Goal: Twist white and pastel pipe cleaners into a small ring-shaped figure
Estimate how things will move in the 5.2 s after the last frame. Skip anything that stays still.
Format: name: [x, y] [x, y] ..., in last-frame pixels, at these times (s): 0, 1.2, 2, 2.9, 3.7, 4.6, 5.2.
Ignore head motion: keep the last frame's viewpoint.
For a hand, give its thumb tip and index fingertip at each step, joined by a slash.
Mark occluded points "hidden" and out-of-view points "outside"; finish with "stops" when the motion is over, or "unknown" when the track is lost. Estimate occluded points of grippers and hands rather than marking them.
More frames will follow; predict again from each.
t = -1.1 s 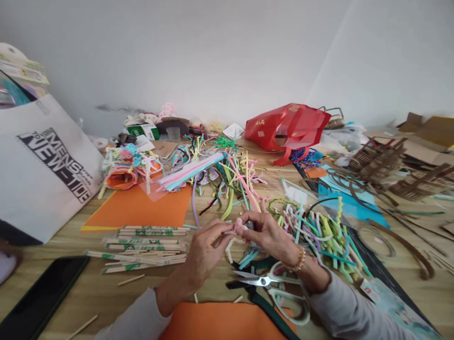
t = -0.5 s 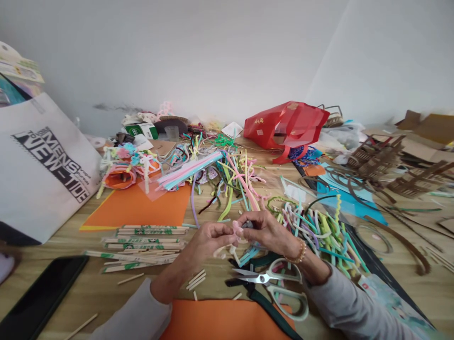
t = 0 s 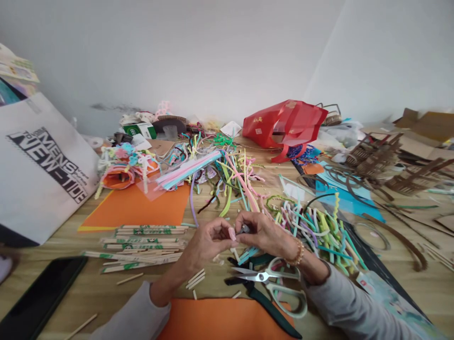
white, pink and gray pipe cleaner ring: [233, 240] [224, 236] [225, 236] [227, 235] [226, 236] [230, 235] [226, 238]
left hand: [241, 245]/[232, 240] [228, 225]/[224, 225] [232, 230]/[227, 232] stops
right hand: [235, 239]/[237, 237] [232, 233]/[228, 232] [236, 231]/[230, 234] [235, 227]/[231, 224] [235, 228]/[229, 229] [241, 218]/[240, 220] [233, 235]/[227, 231]

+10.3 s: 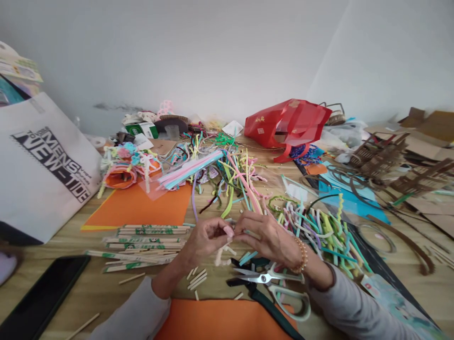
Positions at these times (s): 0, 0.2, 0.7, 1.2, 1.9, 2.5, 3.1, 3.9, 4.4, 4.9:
white, pink and gray pipe cleaner ring: [227, 241] [228, 240] [231, 239] [240, 240] [235, 235] [231, 233] [235, 237] [228, 222] [229, 226] [224, 232]
left hand: [236, 238]/[230, 239] [235, 235]/[230, 236] [235, 232]/[232, 235] [231, 234]/[239, 235] [233, 229]/[235, 231] [235, 228]/[229, 227] [234, 228]/[234, 234] [222, 212]/[216, 212] [223, 214]/[226, 210] [225, 219]/[222, 222]
right hand: [237, 237]/[235, 239] [236, 236]/[235, 234] [239, 229]/[243, 237] [238, 225]/[241, 235] [239, 221]/[241, 233] [239, 231]/[236, 233] [239, 228]/[237, 234] [244, 212]/[245, 225] [242, 214]/[245, 224] [242, 212]/[239, 227]

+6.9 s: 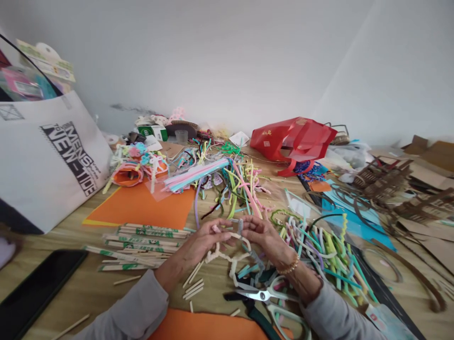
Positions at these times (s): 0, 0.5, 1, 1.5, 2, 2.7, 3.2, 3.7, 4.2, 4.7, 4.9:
white, pink and gray pipe cleaner ring: [231, 246] [228, 246] [232, 241] [232, 252] [231, 257] [233, 247] [231, 247] [232, 247] [235, 253] stops
left hand: [233, 236]/[233, 227] [234, 232]/[235, 235] [228, 235]/[235, 227] [230, 230]/[237, 235] [238, 245]/[233, 239] [230, 230]/[226, 227] [230, 232]/[223, 230] [231, 230]/[221, 229] unknown
right hand: [241, 235]/[239, 226] [239, 239]/[234, 230] [242, 231]/[242, 228] [241, 238]/[239, 232] [237, 238]/[237, 239] [244, 235]/[235, 227] [241, 229]/[235, 228] [241, 229]/[233, 222] [244, 230]/[238, 235] [242, 232]/[238, 237] [241, 232]/[237, 239]

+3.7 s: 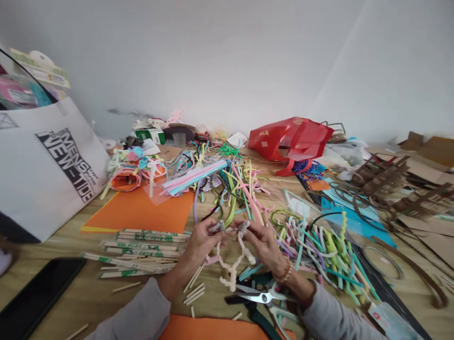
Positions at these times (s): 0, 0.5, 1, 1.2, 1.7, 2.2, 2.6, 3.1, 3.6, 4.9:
white, pink and gray pipe cleaner ring: [232, 250] [235, 256] [233, 255] [232, 255] [233, 253] [238, 249] [237, 248] [236, 249] [233, 252] [237, 258]
right hand: [241, 231]/[233, 224] [244, 233]/[238, 238] [242, 234]/[238, 239] [241, 235]/[237, 242] [242, 228]/[242, 239] [244, 225]/[243, 234] [244, 225]/[246, 236] [244, 225]/[245, 236] [243, 230]/[242, 228] [239, 236]/[236, 239]

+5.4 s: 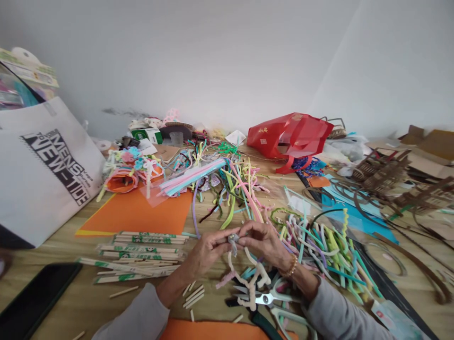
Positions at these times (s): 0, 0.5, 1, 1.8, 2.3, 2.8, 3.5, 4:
white, pink and gray pipe cleaner ring: [242, 266] [244, 272] [242, 267] [235, 258] [234, 259] [235, 261] [236, 258] [235, 256]
left hand: [236, 246]/[243, 232] [239, 251]/[244, 244] [235, 242]/[240, 243] [226, 240]/[233, 234] [228, 241]/[236, 237] [229, 246]/[236, 241] [233, 243]/[239, 231] [235, 243]/[235, 236]
right hand: [240, 243]/[241, 241] [240, 247]/[246, 236] [237, 243]/[242, 242] [235, 246]/[234, 251] [235, 247]/[236, 253] [230, 242]/[235, 249] [236, 237]/[235, 243] [237, 242]/[236, 246]

